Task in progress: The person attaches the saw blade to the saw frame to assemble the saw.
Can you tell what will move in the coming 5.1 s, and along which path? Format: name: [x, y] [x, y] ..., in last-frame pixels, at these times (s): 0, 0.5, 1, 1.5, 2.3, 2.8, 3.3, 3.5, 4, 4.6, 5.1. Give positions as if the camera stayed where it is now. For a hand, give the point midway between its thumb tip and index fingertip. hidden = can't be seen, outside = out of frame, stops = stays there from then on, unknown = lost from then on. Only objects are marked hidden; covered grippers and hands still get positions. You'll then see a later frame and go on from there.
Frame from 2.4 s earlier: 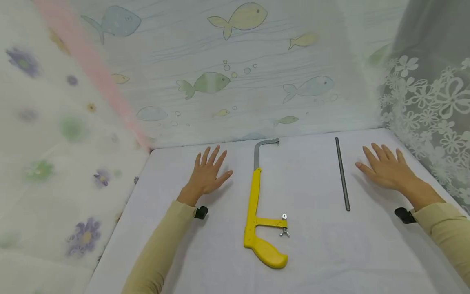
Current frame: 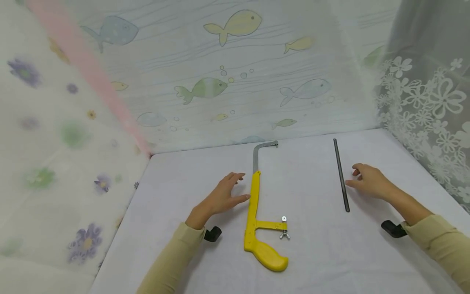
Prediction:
thin gray metal saw blade: [341, 175] [341, 175] [341, 175] [341, 175] [339, 174] [338, 174] [336, 172] [333, 170] [319, 174] [308, 178] [299, 182]
left hand: [245, 185] [252, 194] [258, 205] [265, 215] [274, 226] stops
right hand: [347, 175] [343, 179] [344, 181] [344, 183] [343, 183] [341, 182] [337, 180] [333, 180] [319, 183] [308, 187] [299, 190]

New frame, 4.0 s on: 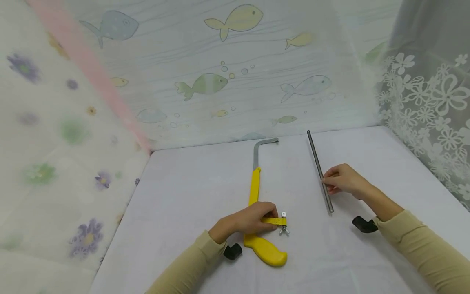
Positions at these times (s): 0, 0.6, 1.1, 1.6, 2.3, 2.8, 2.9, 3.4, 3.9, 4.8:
thin gray metal saw blade: [320, 171] [309, 175] [300, 179] [294, 179] [288, 177] [287, 177] [287, 177] [283, 177] stops
right hand: [320, 181] [309, 184] [300, 188] [294, 188] [288, 186] [287, 186] [286, 186] [283, 187] stops

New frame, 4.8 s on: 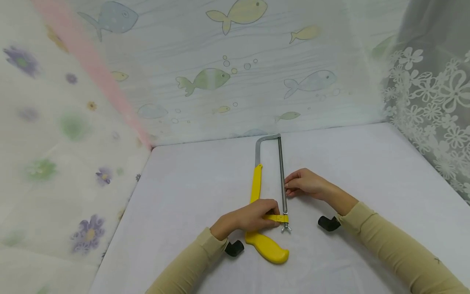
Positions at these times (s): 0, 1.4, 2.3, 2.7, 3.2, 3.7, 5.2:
right hand: [282, 186] [291, 217] [290, 233] stops

